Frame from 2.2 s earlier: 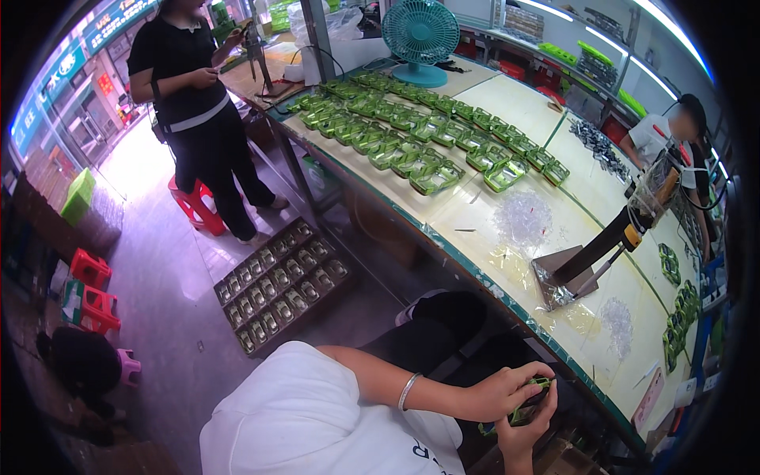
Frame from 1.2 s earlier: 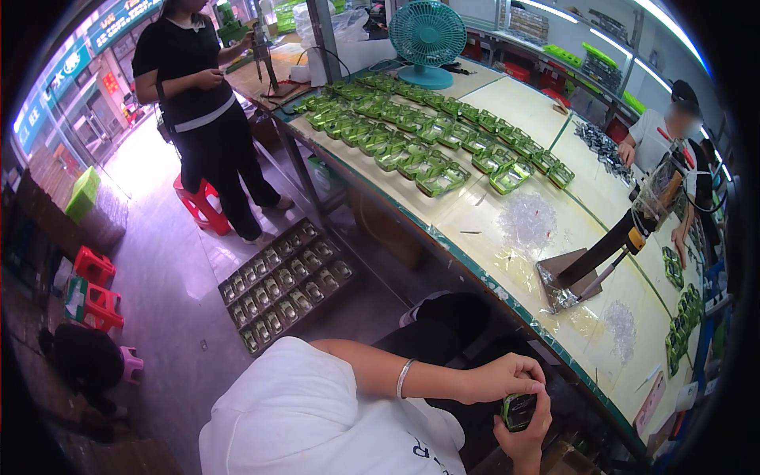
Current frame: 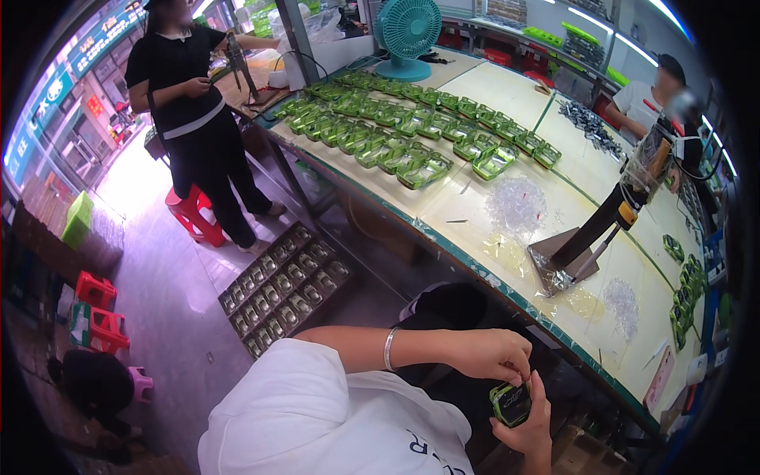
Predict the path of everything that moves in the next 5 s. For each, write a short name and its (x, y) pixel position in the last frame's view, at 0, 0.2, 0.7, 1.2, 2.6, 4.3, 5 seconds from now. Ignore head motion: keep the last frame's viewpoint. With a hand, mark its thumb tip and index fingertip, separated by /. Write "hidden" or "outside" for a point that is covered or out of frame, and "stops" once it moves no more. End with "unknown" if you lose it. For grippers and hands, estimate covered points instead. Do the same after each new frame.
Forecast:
green toy car shell: (511, 403) (507, 402) (513, 393) (521, 393) (539, 341) (568, 328) (578, 318)
left hand: (515, 383)/(519, 379) (512, 385)/(517, 379) (517, 372)/(527, 362) (510, 399)/(528, 376) (538, 343)/(542, 308) (565, 325)/(566, 283) (530, 359)/(551, 276)
right hand: (494, 422)/(535, 372) (494, 423)/(531, 372) (502, 409)/(538, 372) (512, 407)/(542, 373) (562, 333)/(557, 306) (602, 322)/(572, 290) (597, 303)/(575, 294)

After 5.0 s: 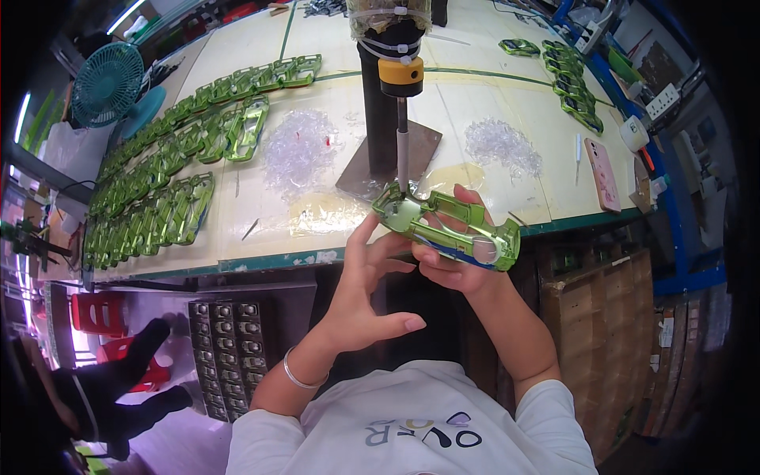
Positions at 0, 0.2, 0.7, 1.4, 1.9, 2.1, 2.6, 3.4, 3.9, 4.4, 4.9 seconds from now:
green toy car shell: (449, 227) (452, 225) (454, 224) (540, 171) (518, 75) stops
green toy car shell: (198, 208) (198, 208) (198, 208) (198, 208) (198, 188) (189, 207) (275, 290) (435, 311) (431, 304) (434, 304) (452, 296)
left hand: (423, 321)/(377, 208) (429, 333)/(380, 210) (436, 340)/(381, 209) (379, 326)/(380, 295) (220, 206)/(206, 189) (200, 215)/(192, 206) (261, 293)/(264, 278) (274, 202)/(273, 201) (277, 195)/(270, 193) (271, 207)/(265, 200) (374, 314)/(380, 299)
right hand: (463, 186)/(421, 210) (466, 183)/(416, 201) (468, 179)/(418, 202) (553, 161)/(539, 148) (530, 89)/(526, 69) (508, 119)/(507, 102) (370, 355)/(362, 306) (419, 316)/(415, 308) (414, 310)/(409, 300) (417, 308)/(414, 302) (434, 328)/(446, 271)

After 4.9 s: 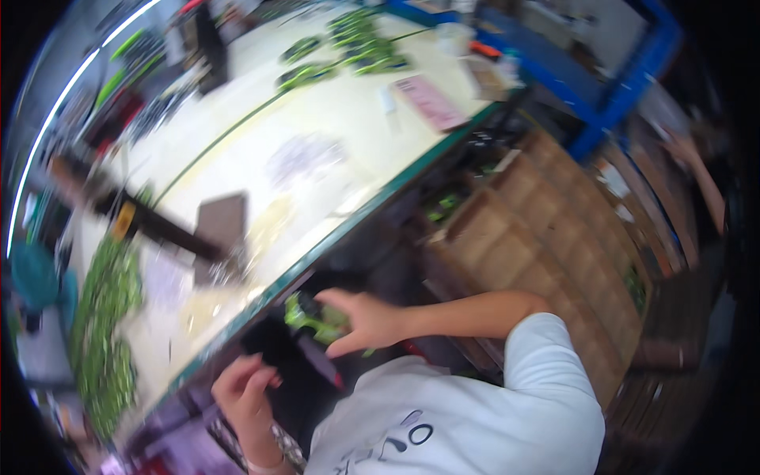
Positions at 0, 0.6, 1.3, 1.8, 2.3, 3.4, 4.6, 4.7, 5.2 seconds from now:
green toy car shell: (323, 321) (318, 330) (319, 332) (319, 331) (336, 320) (496, 72) hidden hidden hidden
green toy car shell: (123, 370) (123, 370) (123, 370) (123, 370) (123, 370) (123, 370) (319, 380) stops
smartphone in pink case: (430, 103) (430, 103) (430, 103) (430, 103) (430, 103) (430, 103) (429, 99) (427, 97) (457, 86)
left hand: (263, 374)/(259, 360) (313, 357)/(302, 338) (312, 360)/(302, 341) (314, 357)/(292, 337) (312, 353)/(299, 339) (267, 372)/(265, 366) (280, 379)/(284, 374) stops
right hand: (333, 353)/(318, 298) (344, 353)/(317, 301) (343, 349)/(318, 303) (348, 348)/(319, 302) (352, 344)/(320, 317) (494, 48)/(490, 53) (417, 110)/(436, 88) (413, 108)/(431, 90) (479, 74)/(443, 74)

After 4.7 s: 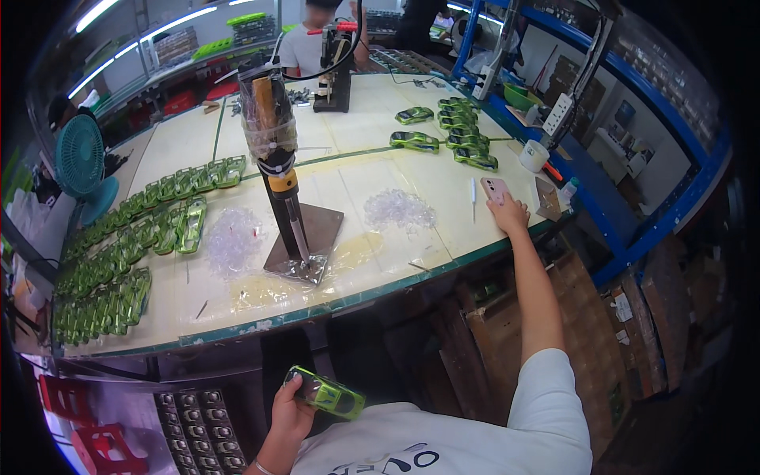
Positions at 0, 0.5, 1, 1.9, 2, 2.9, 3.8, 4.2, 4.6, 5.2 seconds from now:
green toy car shell: (327, 393) (328, 392) (332, 391) (327, 390) (328, 391) (362, 375) (370, 376) (375, 351) (384, 351) (382, 354)
smartphone in pink case: (500, 199) (528, 199) (522, 198) (500, 186) (496, 192) (500, 203) stops
left hand: (298, 378)/(303, 375) (302, 377)/(305, 375) (306, 376)/(309, 375) (303, 377)/(308, 375) (308, 376)/(312, 374) (189, 277)/(190, 265) (195, 282)/(193, 280) (313, 369)/(315, 351) (370, 379)/(364, 358) (370, 380)/(356, 361)
right hand: (487, 205)/(505, 194) (547, 195)/(521, 186) (543, 192)/(514, 182) (496, 190)/(507, 181) (492, 200)/(504, 188) (375, 392)/(358, 344) (383, 385)/(362, 337) (383, 379)/(374, 323) (386, 381)/(379, 328) (388, 378)/(381, 330)

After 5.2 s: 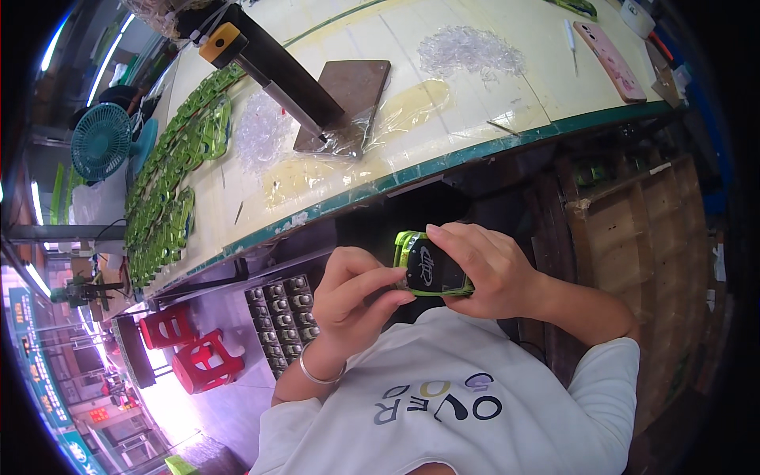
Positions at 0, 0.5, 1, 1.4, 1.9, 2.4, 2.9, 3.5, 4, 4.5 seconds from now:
green toy car shell: (432, 265) (431, 251) (433, 265) (432, 288) (431, 298) (409, 289) (417, 293) (403, 271) (403, 277) (395, 202)
left hand: (416, 298)/(399, 271) (417, 281)/(411, 244) (385, 245)/(411, 239) (392, 265)/(415, 264) (397, 274)/(417, 275) (391, 279)/(411, 269) (409, 291)/(423, 277) (366, 267)/(401, 251) (393, 290)/(384, 237) (357, 242)/(370, 155)
right hand: (449, 288)/(435, 227) (447, 281)/(438, 213) (438, 277)/(437, 228) (494, 89)/(500, 91) (495, 98)/(494, 100) (445, 221)/(449, 218) (439, 272)/(441, 266) (417, 307)/(390, 237) (411, 310)/(380, 278) (413, 151)/(363, 163)

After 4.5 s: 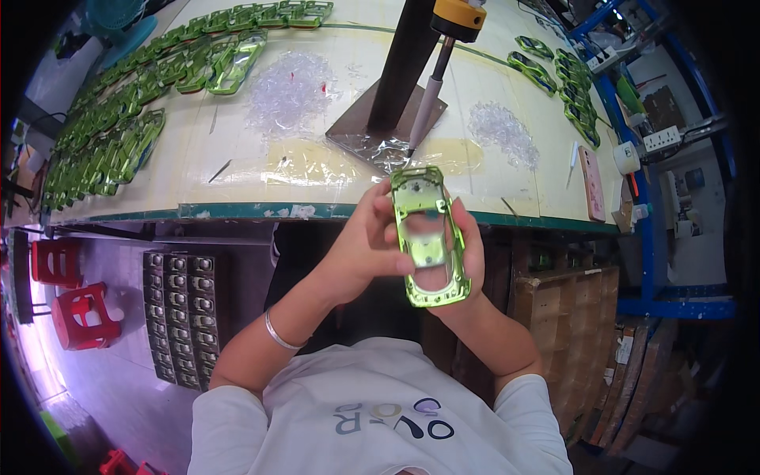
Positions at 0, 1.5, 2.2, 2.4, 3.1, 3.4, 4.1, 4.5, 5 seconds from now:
green toy car shell: (429, 236) (462, 209) (449, 202) (453, 195) (457, 186) (447, 196) (538, 108) (524, 69) (539, 51)
left hand: (416, 268)/(401, 179) (458, 201)/(415, 160) (421, 289)/(378, 165) (421, 314)/(380, 164) (427, 339)/(381, 170) (421, 331)/(376, 178) (297, 257)/(315, 240) (234, 242)/(251, 231) (235, 87)/(227, 81)
right hand: (462, 200)/(403, 186) (507, 174)/(436, 168) (476, 161)/(420, 171) (478, 158)/(432, 171) (483, 155)/(426, 171) (475, 164)/(423, 177) (540, 121)/(545, 104) (528, 82)/(527, 69) (525, 88)/(525, 70)

